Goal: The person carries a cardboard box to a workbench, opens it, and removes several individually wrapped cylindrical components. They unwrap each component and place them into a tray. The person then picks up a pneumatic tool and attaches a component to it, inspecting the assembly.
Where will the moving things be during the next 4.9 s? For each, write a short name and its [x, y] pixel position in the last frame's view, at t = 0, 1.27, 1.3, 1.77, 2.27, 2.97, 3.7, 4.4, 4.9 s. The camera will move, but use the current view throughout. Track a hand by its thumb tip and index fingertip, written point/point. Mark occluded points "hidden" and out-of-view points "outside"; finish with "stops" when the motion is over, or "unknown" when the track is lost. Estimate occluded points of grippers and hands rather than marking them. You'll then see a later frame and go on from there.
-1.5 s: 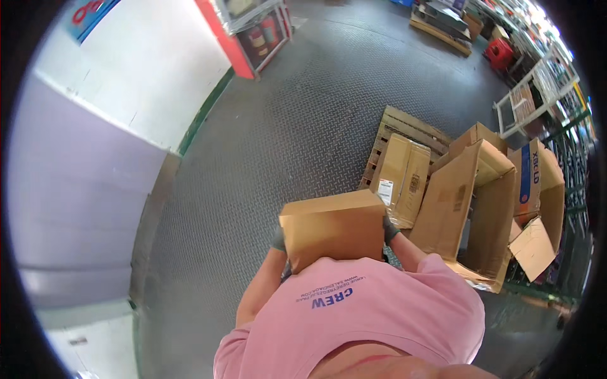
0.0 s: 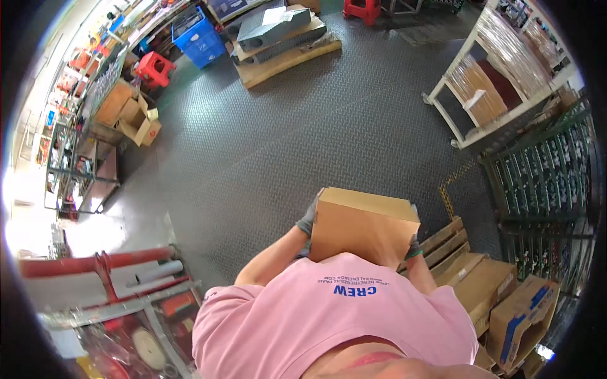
cardboard box of cylindrical components: [363, 233] outside outside outside outside outside outside stops
cardboard box of cylindrical components: [365, 200] outside outside outside outside outside outside outside outside
left hand: [323, 189]/[338, 192] outside outside outside outside outside outside outside outside
right hand: [408, 210]/[393, 209] outside outside outside outside outside outside outside outside

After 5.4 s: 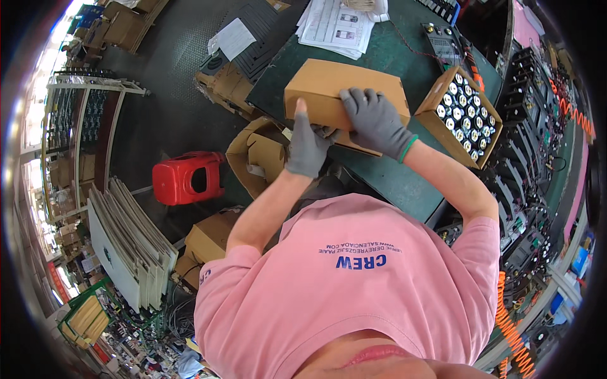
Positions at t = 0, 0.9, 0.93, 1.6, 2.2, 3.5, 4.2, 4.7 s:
cardboard box of cylindrical components: [343, 95] [379, 73] [381, 78] [422, 197] [407, 206] [399, 183] stops
cardboard box of cylindrical components: [349, 140] [349, 140] [349, 140] [349, 140] [349, 140] [340, 115] [329, 122] [337, 118]
left hand: [299, 103]/[322, 102] [354, 94]/[385, 95] [353, 95]/[385, 96] [440, 171]/[432, 170] [417, 162]/[420, 155] [319, 137]/[320, 138] [328, 148]/[323, 143] [301, 122]/[294, 123]
right hand: [356, 129]/[345, 92] [394, 87]/[396, 50] [397, 94]/[400, 54] [421, 233]/[431, 222] [389, 237]/[388, 226] [346, 119]/[360, 92] [336, 106]/[358, 97] [334, 94]/[348, 88]

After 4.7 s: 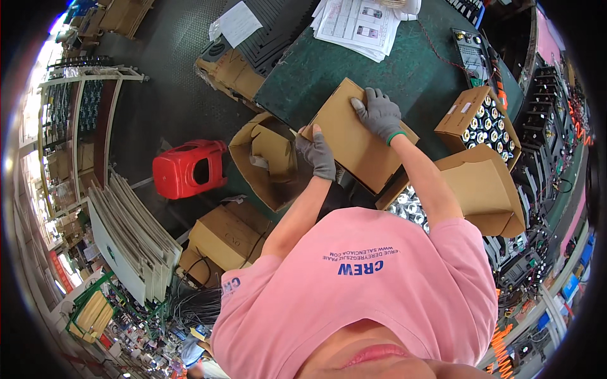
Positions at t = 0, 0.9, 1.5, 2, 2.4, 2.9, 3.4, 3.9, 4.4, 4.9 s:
cardboard box of cylindrical components: [358, 135] [346, 77] [343, 109] [335, 107] [353, 117] [346, 124] [340, 114] [343, 109] [347, 105] [347, 105]
cardboard box lid: hidden hidden [344, 106] [340, 52] [383, 89] [363, 91] [373, 101] [343, 102] [279, 183] [283, 168]
left hand: [315, 127]/[307, 126] [368, 95]/[375, 68] [350, 152]/[352, 145] [344, 102]/[337, 85] [350, 94]/[342, 73] [341, 86]/[332, 67] [346, 90]/[340, 72] [295, 108]/[296, 84] [259, 214]/[259, 207] [252, 176]/[251, 174]
right hand: [354, 101]/[368, 93] [379, 96]/[384, 91] [362, 150]/[373, 118] [351, 49]/[345, 31] [309, 98]/[306, 89] [335, 132]/[323, 115] [362, 150]/[345, 132] [443, 136]/[446, 110] [292, 179]/[296, 177] [314, 210]/[312, 196]

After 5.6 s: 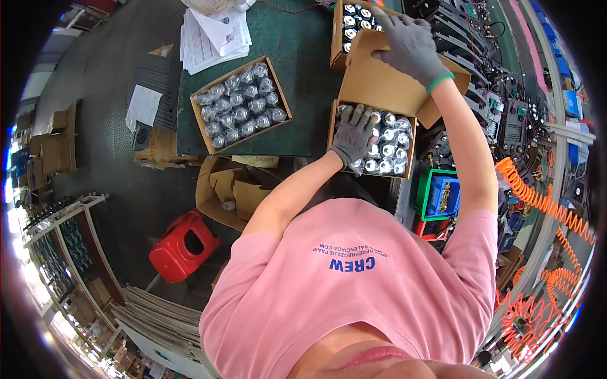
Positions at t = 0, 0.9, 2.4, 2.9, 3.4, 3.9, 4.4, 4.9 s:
cardboard box of cylindrical components: [374, 140] [367, 153] [364, 138] [368, 140] stops
cardboard box lid: [394, 78] [413, 148] [399, 139] [463, 111] [262, 180] [236, 246] [246, 185] [246, 185]
left hand: [373, 137]/[372, 116] [364, 142]/[361, 123] [367, 135]/[368, 111] [355, 115]/[356, 96] [231, 211]/[233, 200] [250, 260]/[252, 259] [228, 220]/[227, 220] [343, 133]/[340, 120]
right hand: [380, 48]/[374, 12] [395, 175]/[391, 155] [425, 197]/[431, 176] [522, 179]/[521, 159] [264, 132]/[257, 123] [312, 175]/[309, 174] [377, 146]/[377, 137] [366, 118]/[362, 109]

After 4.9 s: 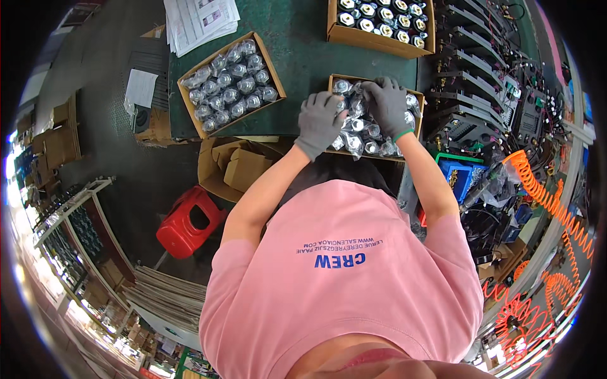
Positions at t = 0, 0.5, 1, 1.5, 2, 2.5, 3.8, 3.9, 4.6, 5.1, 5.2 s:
bunch of clear plastic wrappers: hidden [335, 62] [342, 116] [338, 98] [340, 95] [359, 100] [380, 117] [382, 120] [378, 101] stops
left hand: [343, 112]/[339, 99] [343, 74]/[340, 67] [340, 118]/[337, 108] [342, 105]/[332, 83] [343, 92]/[339, 81] [365, 102]/[361, 83] [377, 122]/[376, 107] [381, 124]/[379, 109] [383, 103]/[381, 92] [385, 103]/[384, 85] [387, 103]/[387, 87]
right hand: [370, 96]/[366, 86] [373, 99]/[368, 82] [349, 114]/[349, 101] [357, 94]/[354, 86] [380, 96]/[385, 81] [382, 101]/[383, 96] [396, 118]/[398, 109] [395, 118]/[397, 109] [397, 105]/[401, 101] stops

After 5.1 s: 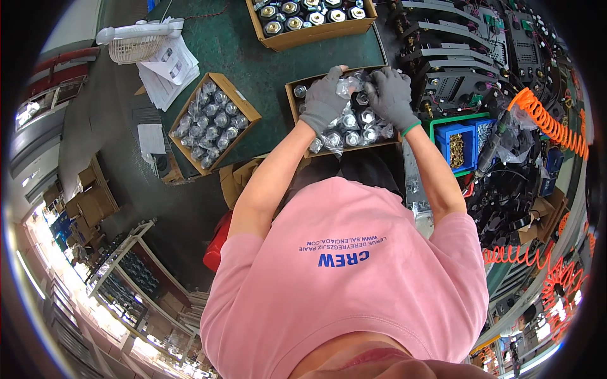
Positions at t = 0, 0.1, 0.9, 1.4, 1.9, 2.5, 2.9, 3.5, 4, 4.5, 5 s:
bunch of clear plastic wrappers: [346, 88] [348, 87] [361, 88] [363, 80] [348, 91] [360, 121] [363, 140] [344, 127] [343, 125] [349, 147] [331, 147]
left hand: [352, 88]/[344, 71] [354, 88]/[348, 71] [349, 91]/[349, 79] [364, 79]/[354, 76] [359, 95]/[348, 74] [361, 127]/[359, 107] [373, 147]/[368, 130] [353, 131]/[348, 110] [347, 127]/[340, 109] [355, 150]/[349, 133] [333, 150]/[328, 131]
right hand: [368, 85]/[373, 78] [368, 84]/[371, 78] [385, 98]/[390, 90] [394, 89]/[397, 83] [391, 118]/[395, 111] [385, 128]/[393, 114] [376, 133]/[376, 128] [379, 111]/[375, 106] [375, 127]/[375, 114] [373, 140]/[375, 133] [354, 128]/[357, 123]

